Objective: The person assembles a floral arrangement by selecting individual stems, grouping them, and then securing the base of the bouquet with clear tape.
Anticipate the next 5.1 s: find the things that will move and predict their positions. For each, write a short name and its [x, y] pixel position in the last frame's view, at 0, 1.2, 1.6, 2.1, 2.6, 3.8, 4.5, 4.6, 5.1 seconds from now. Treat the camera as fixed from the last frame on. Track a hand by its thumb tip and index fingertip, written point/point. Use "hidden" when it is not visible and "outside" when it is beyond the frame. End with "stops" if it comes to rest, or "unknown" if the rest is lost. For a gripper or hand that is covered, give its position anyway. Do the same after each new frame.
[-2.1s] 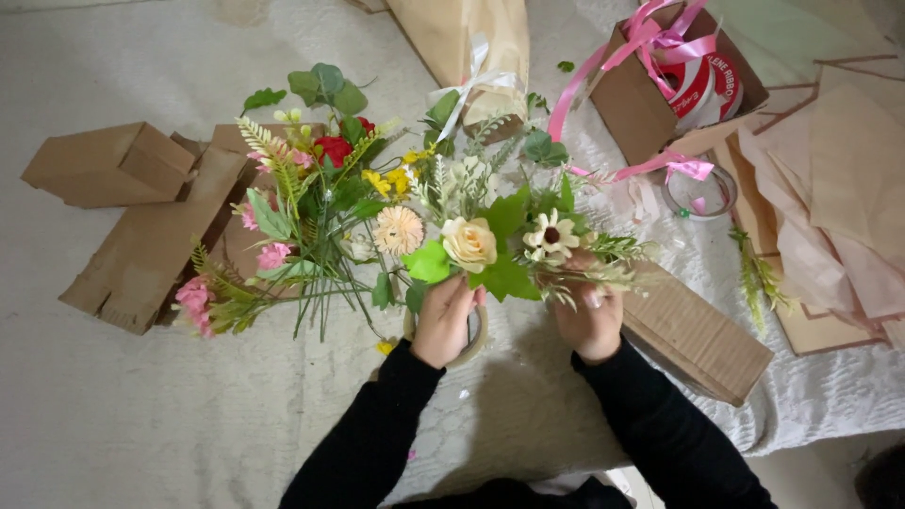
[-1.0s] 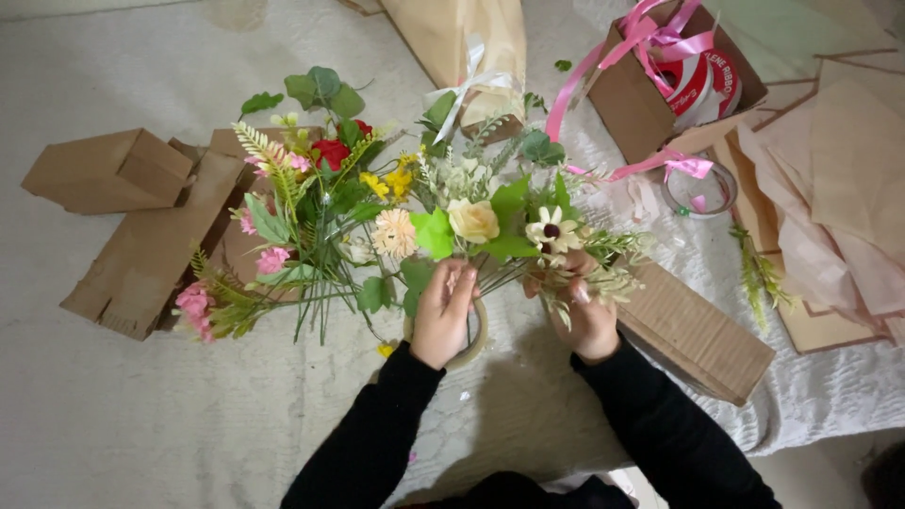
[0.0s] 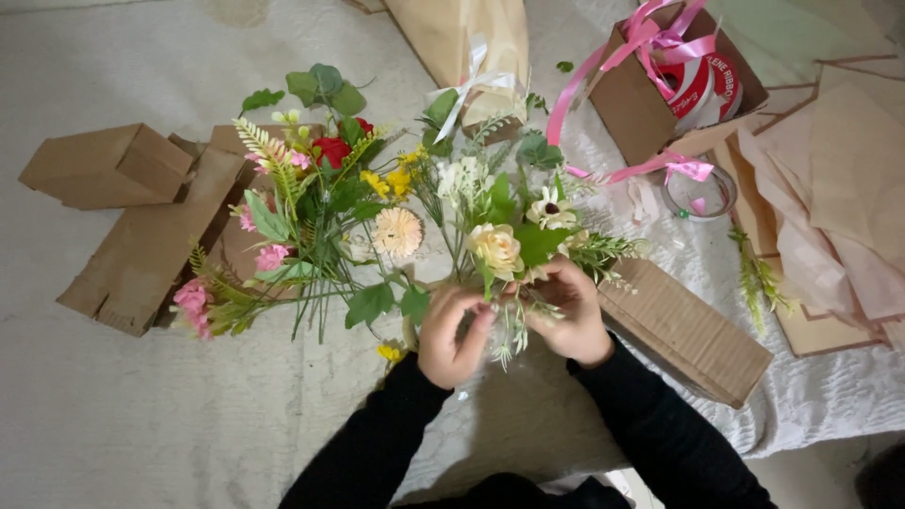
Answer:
cream flower bouquet with green leaves: [523, 247] [531, 249] [527, 248] [527, 245] [537, 251] stops
left hand: [491, 309]/[495, 304] [482, 301]/[485, 309] [487, 307]/[493, 311] [486, 308]/[493, 316] [492, 317]/[492, 327] [488, 310]/[475, 318] [505, 340]/[500, 317] [504, 335]/[504, 323] [493, 338]/[510, 327]
right hand: [512, 306]/[526, 277] [505, 315]/[511, 307] [507, 316]/[495, 308] [506, 319]/[498, 312] [507, 325]/[504, 315] [508, 368]/[511, 319] [508, 329]/[500, 317] [509, 329]/[505, 308] [515, 303]/[498, 285]

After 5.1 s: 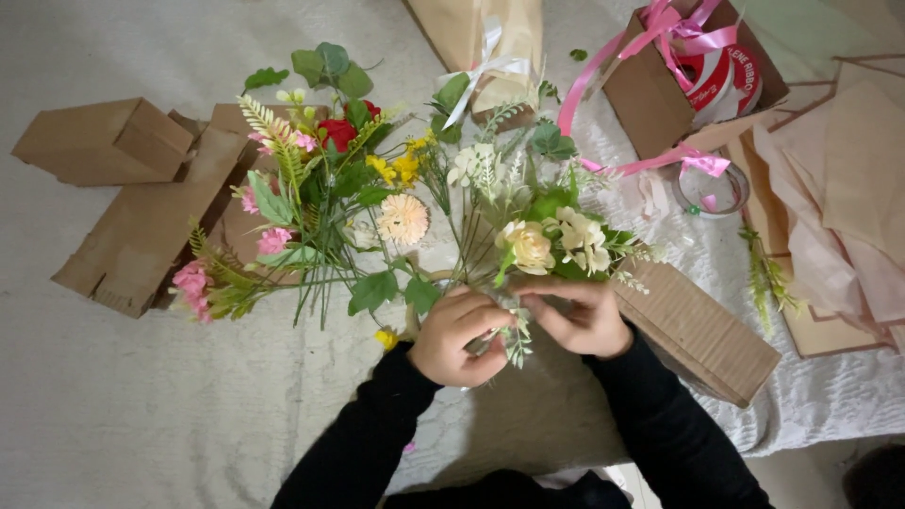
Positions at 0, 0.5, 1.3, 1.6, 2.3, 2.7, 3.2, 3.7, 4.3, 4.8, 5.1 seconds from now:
cream flower bouquet with green leaves: [552, 250] [548, 252] [543, 241] [543, 237] [541, 245] [536, 249] [540, 261] [542, 267] [538, 251] [530, 249] [531, 249]
left hand: [501, 333]/[519, 323] [497, 325]/[517, 312] [479, 316]/[500, 306] [511, 323]/[504, 298] [499, 324]/[499, 310] [491, 310]/[492, 310] [489, 315]/[491, 318] [487, 327]/[487, 311] [484, 299]/[490, 304] [493, 314]/[483, 300] [497, 312]/[485, 297]
right hand: [525, 298]/[509, 280] [522, 316]/[521, 300] [520, 305]/[514, 296] [521, 298]/[515, 289] [524, 314]/[514, 305] [510, 305]/[505, 301] [518, 310]/[509, 306] [526, 329]/[521, 315] [511, 315]/[511, 297] [500, 312]/[506, 292] [500, 309]/[503, 290]

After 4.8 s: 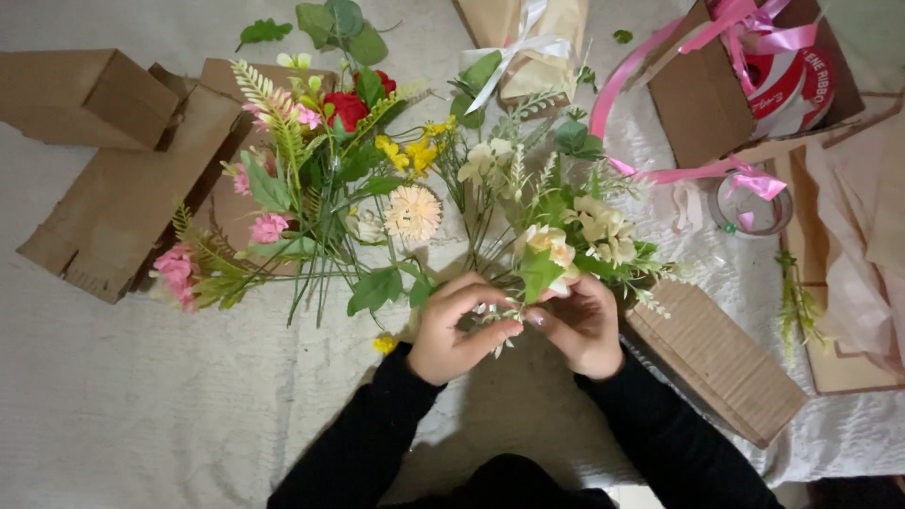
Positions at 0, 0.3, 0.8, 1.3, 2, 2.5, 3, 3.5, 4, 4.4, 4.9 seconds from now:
left hand: [526, 323]/[515, 305] [530, 321]/[517, 303] [519, 296]/[510, 299] [521, 312]/[508, 301] [532, 311]/[522, 298] [531, 309]/[524, 295] [532, 308]/[526, 292] [533, 307]/[527, 290] [535, 303]/[529, 289] [531, 306]/[523, 296] [539, 316]/[534, 294]
right hand: [527, 315]/[536, 294] [527, 312]/[533, 292] [519, 307]/[533, 282] [515, 334]/[534, 289] [533, 316]/[540, 295] [536, 298]/[544, 285] [537, 299]/[552, 294] [532, 302]/[545, 289] [533, 307]/[540, 289] [536, 311]/[531, 298] [536, 304]/[541, 290]

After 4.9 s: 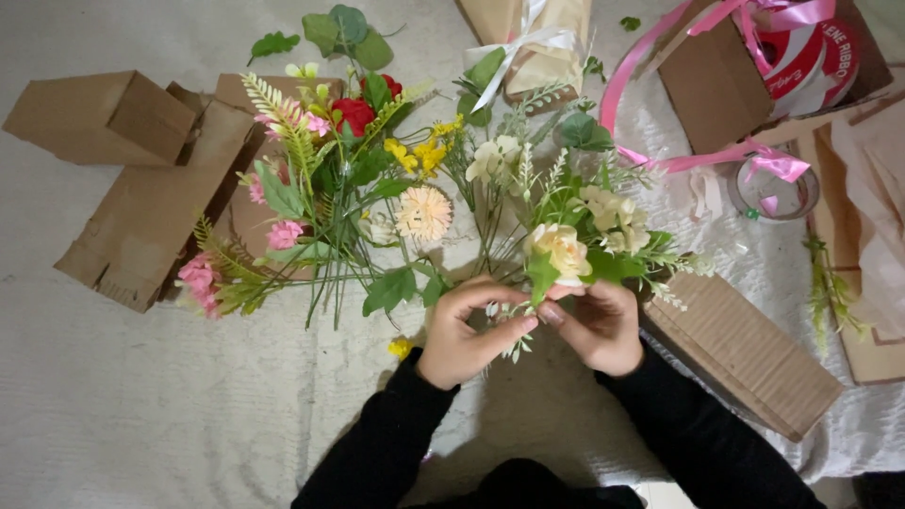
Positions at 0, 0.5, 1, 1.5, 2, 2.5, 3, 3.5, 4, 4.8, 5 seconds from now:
left hand: [539, 321]/[532, 299] [528, 319]/[531, 297] [539, 325]/[528, 303] [536, 314]/[526, 303] [526, 304]/[524, 294] [529, 307]/[527, 299] [529, 307]/[525, 293] [526, 305]/[524, 301] [533, 311]/[518, 305] stops
right hand: [537, 308]/[541, 294] [541, 304]/[544, 291] [534, 316]/[538, 304] [534, 317]/[535, 308] [535, 319]/[539, 303] [531, 317]/[536, 286] [539, 321]/[541, 286] [534, 322]/[533, 283] [533, 330]/[533, 285] [538, 317]/[536, 281] [536, 316]/[534, 287]

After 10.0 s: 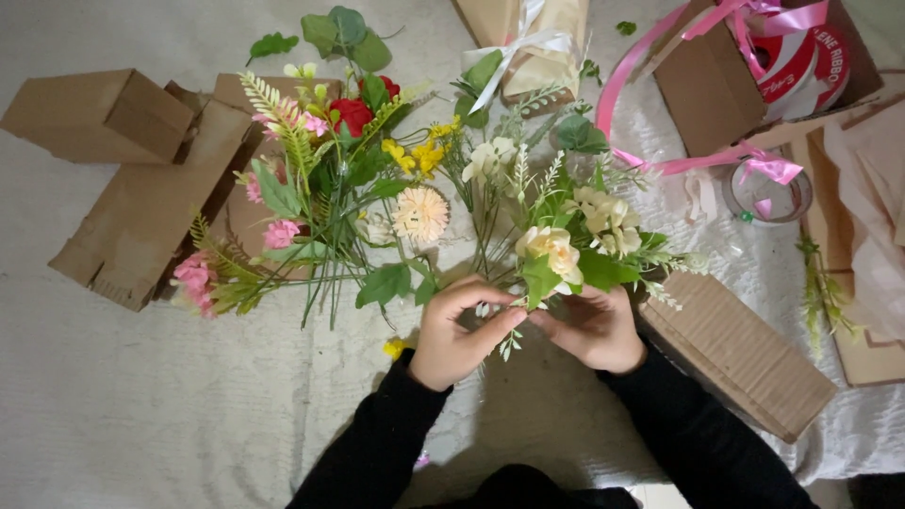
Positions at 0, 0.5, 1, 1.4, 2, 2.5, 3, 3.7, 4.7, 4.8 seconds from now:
left hand: [524, 312]/[520, 304] [534, 325]/[518, 308] [513, 330]/[513, 296] [514, 329]/[513, 290] [525, 331]/[520, 289] [529, 337]/[524, 301] [527, 339]/[531, 301] [526, 340]/[531, 305] [523, 328]/[537, 306] [524, 328]/[537, 305]
right hand: [530, 324]/[534, 279] [528, 330]/[531, 285] [551, 330]/[573, 278] [541, 349]/[537, 315] [544, 338]/[536, 333] [539, 332]/[530, 326] [537, 330]/[532, 327] [533, 348]/[527, 337] [531, 351]/[534, 337] [532, 347]/[534, 335]

